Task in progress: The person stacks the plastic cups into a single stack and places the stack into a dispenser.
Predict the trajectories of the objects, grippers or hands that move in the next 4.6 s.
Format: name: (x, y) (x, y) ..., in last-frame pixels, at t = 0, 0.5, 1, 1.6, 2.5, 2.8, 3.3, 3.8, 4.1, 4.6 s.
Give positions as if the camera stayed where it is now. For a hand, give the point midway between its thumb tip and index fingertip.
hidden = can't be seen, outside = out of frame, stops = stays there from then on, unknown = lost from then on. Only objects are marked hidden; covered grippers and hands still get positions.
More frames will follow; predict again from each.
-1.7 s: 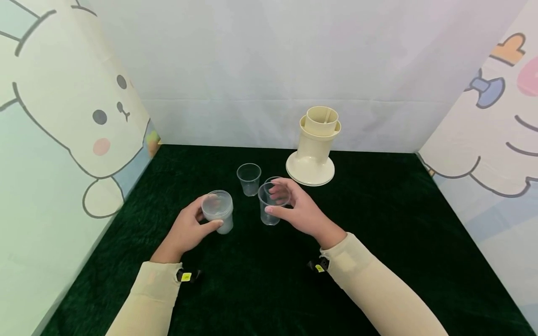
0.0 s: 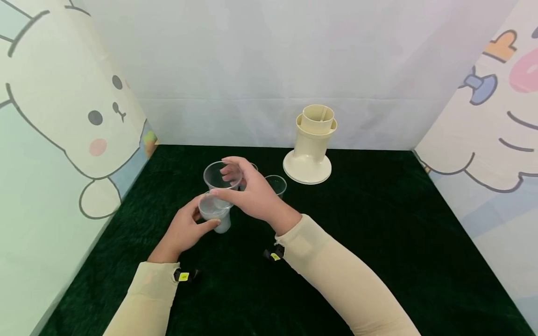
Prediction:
clear plastic cup: (223, 184) (214, 183) (212, 186) (212, 196) (214, 205) (215, 206) (216, 207) (216, 208) (216, 207) hidden
right hand: (216, 173) (205, 171) (203, 174) (203, 185) (205, 196) (206, 198) (208, 199) (210, 199) (213, 197) (229, 184)

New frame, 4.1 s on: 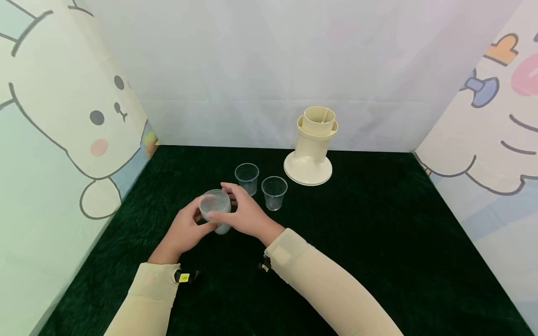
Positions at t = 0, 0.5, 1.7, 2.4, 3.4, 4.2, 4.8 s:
right hand: (214, 198) (231, 184) (273, 172) (279, 176) (278, 184) (273, 186) (273, 185)

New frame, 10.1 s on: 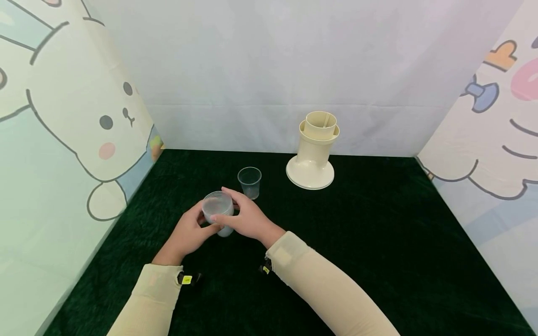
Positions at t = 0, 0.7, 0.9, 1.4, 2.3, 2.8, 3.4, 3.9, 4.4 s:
right hand: (215, 201) (216, 200) (218, 198) (232, 181) (262, 156) (257, 155) (254, 164) (252, 170) (249, 172)

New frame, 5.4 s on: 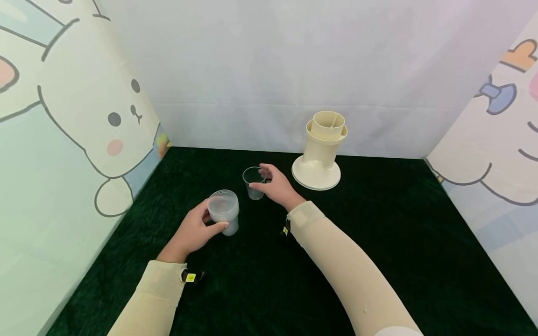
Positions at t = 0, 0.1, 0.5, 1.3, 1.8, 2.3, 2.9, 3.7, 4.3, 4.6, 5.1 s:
clear plastic cup: (256, 182) (256, 182) (257, 182) (260, 184) (260, 181) (254, 178) (247, 177) (232, 187) (232, 185) (232, 182) (229, 181)
right hand: (254, 173) (254, 174) (255, 174) (259, 174) (259, 171) (253, 167) (243, 165) (228, 176) (227, 173) (227, 170) (223, 169)

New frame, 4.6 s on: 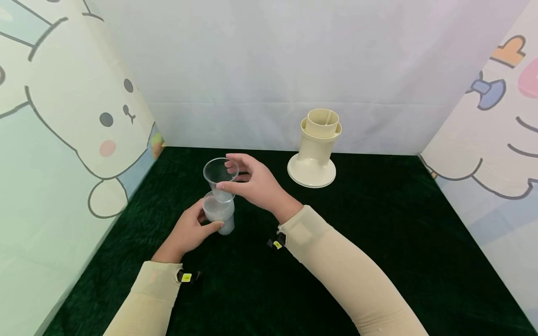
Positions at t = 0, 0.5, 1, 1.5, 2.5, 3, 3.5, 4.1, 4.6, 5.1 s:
stack of clear plastic cups: (220, 213) (220, 214) (220, 214) (220, 215) (220, 210) (221, 209) (220, 209) (220, 209) (224, 205) (237, 198)
clear plastic cup: (223, 180) (219, 179) (216, 182) (217, 190) (219, 206) (220, 206) hidden hidden hidden hidden
right hand: (220, 169) (216, 168) (214, 171) (214, 179) (215, 198) (217, 198) (221, 197) (221, 200) (225, 194) (238, 185)

